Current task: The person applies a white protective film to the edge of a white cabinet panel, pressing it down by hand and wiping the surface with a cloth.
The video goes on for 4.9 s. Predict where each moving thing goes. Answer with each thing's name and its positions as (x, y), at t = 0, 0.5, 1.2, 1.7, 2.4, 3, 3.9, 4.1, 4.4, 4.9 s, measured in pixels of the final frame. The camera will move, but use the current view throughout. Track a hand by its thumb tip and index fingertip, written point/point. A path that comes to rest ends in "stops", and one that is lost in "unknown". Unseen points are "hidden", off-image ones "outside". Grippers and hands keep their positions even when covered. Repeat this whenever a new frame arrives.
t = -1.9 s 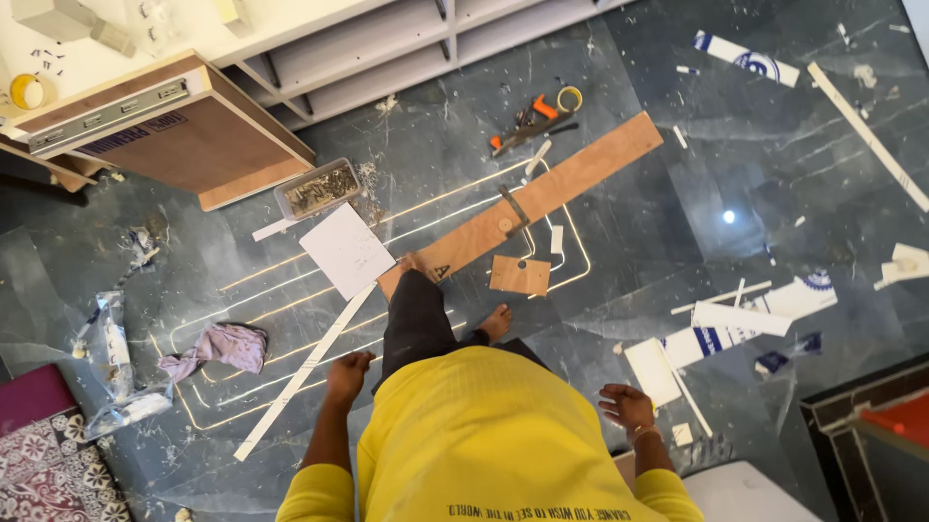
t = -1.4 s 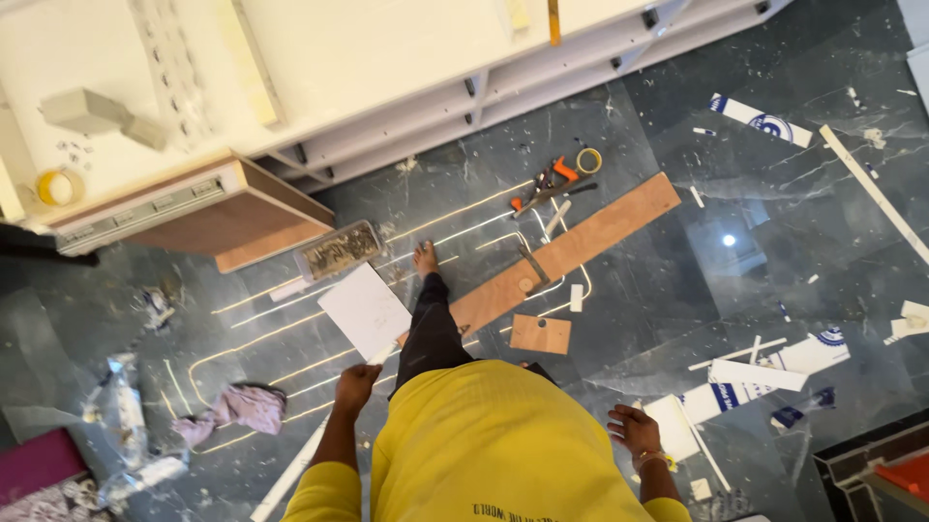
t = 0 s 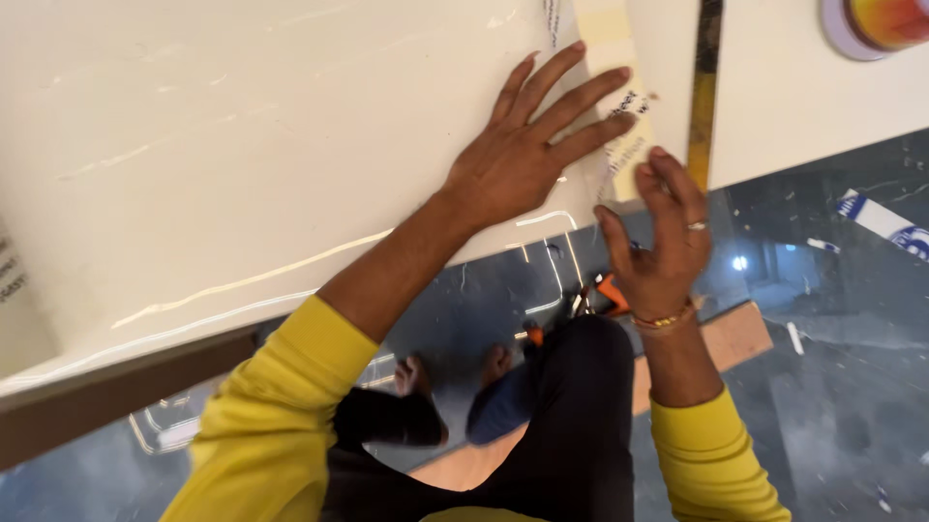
crumpled masking tape: (627, 177) (627, 177) (627, 177) (627, 177) (627, 177) (627, 177) (670, 41) outside (724, 10) (759, 6)
left hand: (549, 144)/(632, 119) (569, 53)/(646, 24) (602, 23)/outside (599, 34)/(599, 26) (602, 32)/(599, 17) (592, 36)/(584, 4) outside (568, 2)/outside (611, 65)/(646, 3) (617, 58)/(642, 2)
right hand: (600, 203)/(641, 168) (593, 138)/(666, 61) (630, 136)/(699, 44) (644, 124)/(698, 32) (627, 127)/(691, 45) (623, 130)/(704, 33) (615, 49)/(624, 49) outside/(690, 10) (756, 4)/(745, 8) outside

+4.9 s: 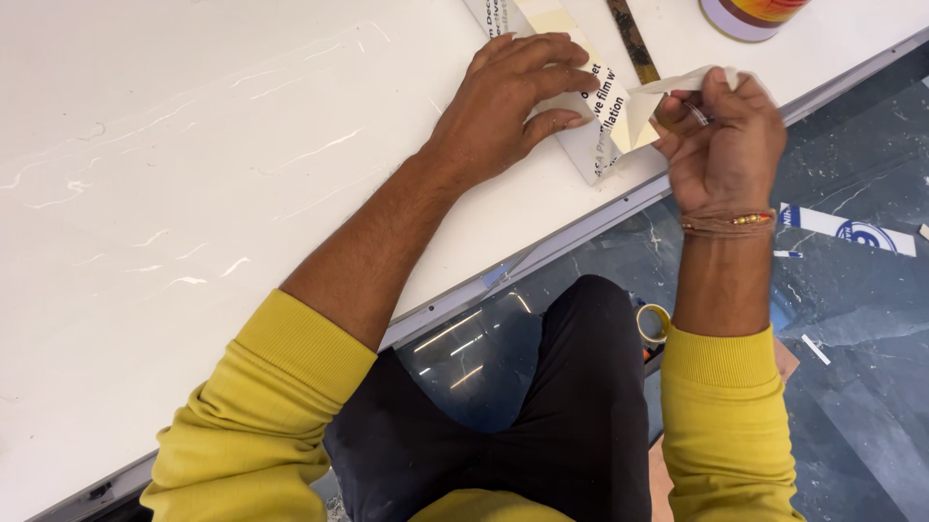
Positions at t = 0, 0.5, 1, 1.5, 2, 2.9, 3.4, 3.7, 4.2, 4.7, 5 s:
crumpled masking tape: (682, 83) (645, 117) (651, 153) (576, 26) (579, 23) (585, 18) (584, 20) (584, 21) (590, 15) stops
masking tape strip: (633, 133) (633, 133) (632, 133) (631, 133) (613, 264) hidden hidden hidden hidden hidden hidden
masking tape strip: hidden hidden hidden hidden hidden hidden hidden hidden (629, 146) (639, 125) (645, 112)
left hand: (579, 131)/(592, 87) (578, 121)/(585, 80) (641, 199)/(668, 116) (542, 46)/(563, 6) (621, 151)/(639, 68) (551, 35)/(564, 5) (553, 38)/(561, 10) (550, 37)/(560, 9) (556, 29)/(568, 8) stops
right hand: (721, 65)/(706, 75) (682, 127)/(662, 120) (702, 176)/(726, 142) (653, 121)/(629, 102) (647, 267)/(645, 250) (609, 157)/(580, 134) (610, 175)/(597, 149) (613, 164)/(606, 149) (619, 154)/(610, 134) (615, 150)/(620, 147) (666, 87)/(673, 99)

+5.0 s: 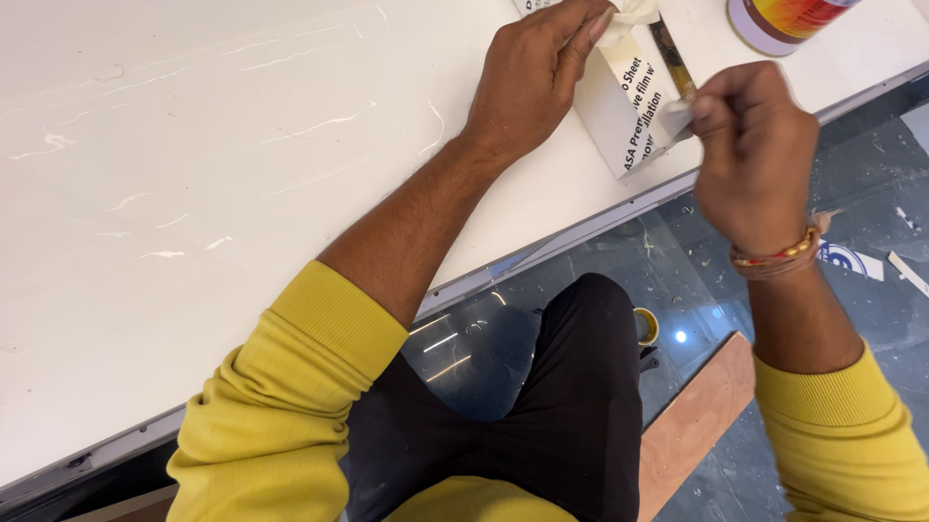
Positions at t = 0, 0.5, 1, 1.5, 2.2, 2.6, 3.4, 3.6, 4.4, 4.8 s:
crumpled masking tape: (633, 15) (638, 15) (640, 49) (582, 39) (578, 38) (578, 39) (587, 35) (590, 34) (575, 23) (529, 2)
masking tape strip: (678, 113) (793, 181) hidden hidden hidden hidden hidden hidden hidden hidden
left hand: (600, 23)/(608, 4) (631, 44)/outside (605, 61)/(627, 33) (572, 23)/(586, 5) (573, 28)/(581, 8) (572, 30)/(582, 12) (575, 37)/(583, 13) (578, 37)/(586, 13) (566, 23)/(568, 23) (510, 7)/(521, 5)
right hand: (702, 89)/(707, 102) (871, 188)/(857, 174) (789, 59)/(770, 58) (637, 136)/(676, 120) (634, 126)/(673, 111) (634, 128)/(663, 107) (636, 132)/(669, 108) (632, 133)/(668, 112) (629, 144)/(668, 117) (731, 119)/(711, 58)

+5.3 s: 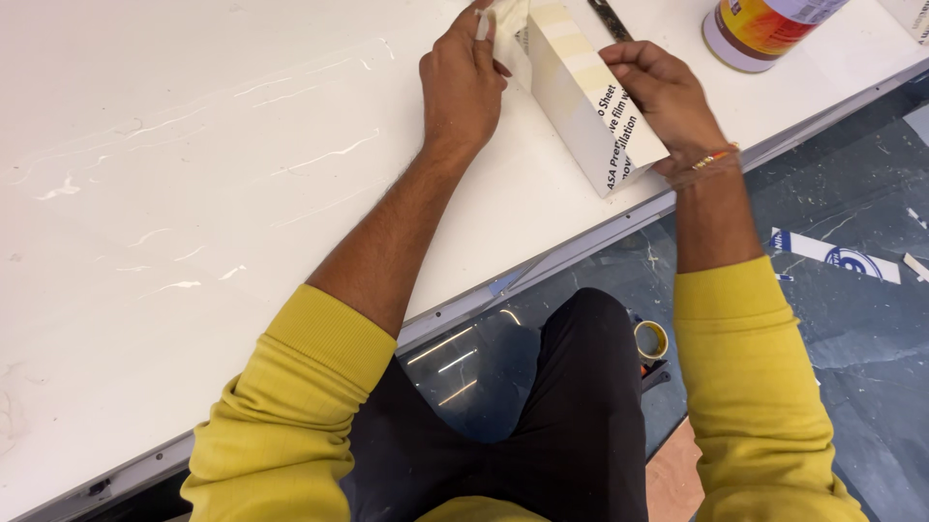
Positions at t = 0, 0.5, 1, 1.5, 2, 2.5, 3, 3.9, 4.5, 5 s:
crumpled masking tape: (501, 20) (496, 49) (486, 31) (493, 36) (490, 32) (499, 41) (490, 45) (488, 46) (476, 45) (496, 36)
left hand: (481, 33)/outside (473, 49)/(498, 47) (480, 33)/(488, 32) (481, 29)/(493, 39) (488, 44)/(500, 49) (495, 20)/(499, 26) (484, 28)/(496, 16) (480, 29)/(494, 17) (470, 25)/(485, 13) (502, 19)/(527, 2)
right hand: (617, 67)/(603, 61) (611, 74)/(602, 68) (613, 80)/(601, 72) (605, 90)/(595, 88) (612, 99)/(593, 95) (597, 102)/(584, 109) (590, 102)/(578, 111) (586, 105)/(583, 115) (608, 97)/(605, 104) (569, 159)/(567, 146)

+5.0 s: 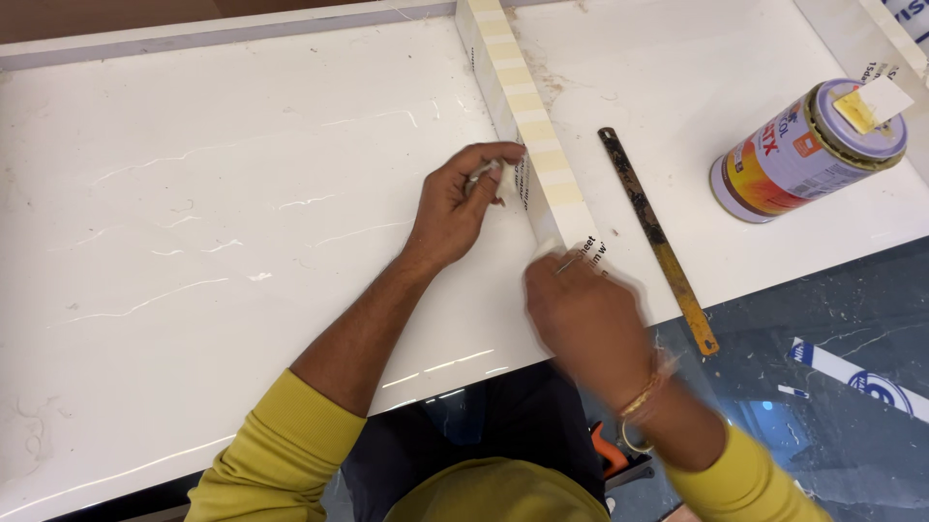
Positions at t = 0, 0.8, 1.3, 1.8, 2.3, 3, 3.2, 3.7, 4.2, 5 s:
crumpled masking tape: (491, 177) (509, 202) (527, 259) (528, 260) (522, 257) (527, 245) (525, 243) (520, 247) (480, 227) (474, 202)
left hand: (496, 165)/(522, 152) (517, 215)/(528, 214) (555, 266)/(540, 267) (550, 269)/(534, 264) (525, 256)/(527, 246) (532, 254)/(537, 229) (533, 248)/(541, 227) (532, 259)/(536, 238) (482, 218)/(501, 226) (473, 190)/(485, 206)
right hand: (543, 293)/(541, 284) (602, 241)/(598, 227) (586, 190)/(582, 177) (575, 192)/(574, 186) (573, 192)/(573, 186) (571, 195)/(564, 198) (572, 194)/(564, 199) (571, 191)/(563, 198) (576, 193)/(567, 195) (583, 197)/(574, 194)

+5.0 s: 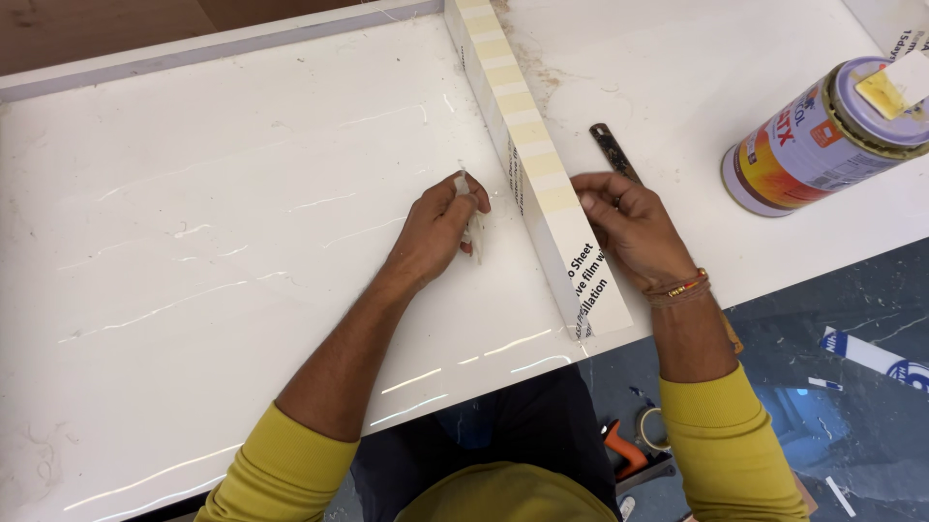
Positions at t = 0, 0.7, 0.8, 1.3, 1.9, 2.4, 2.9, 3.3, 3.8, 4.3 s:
crumpled masking tape: (469, 210) (461, 187) (459, 196) (493, 204) (467, 204) (475, 197) stops
left hand: (467, 198)/(481, 214) (483, 172)/(481, 189) (487, 179)/(498, 177) (502, 192)/(526, 183) (470, 172)/(483, 165) (479, 176)/(492, 168) (479, 177)/(491, 172) stops
right hand: (583, 200)/(573, 197) (541, 291)/(536, 276) (536, 309)/(530, 291) (592, 177)/(602, 122) (541, 180)/(563, 142) (540, 180)/(555, 149) (566, 171)/(554, 169) (558, 172)/(553, 172) stops

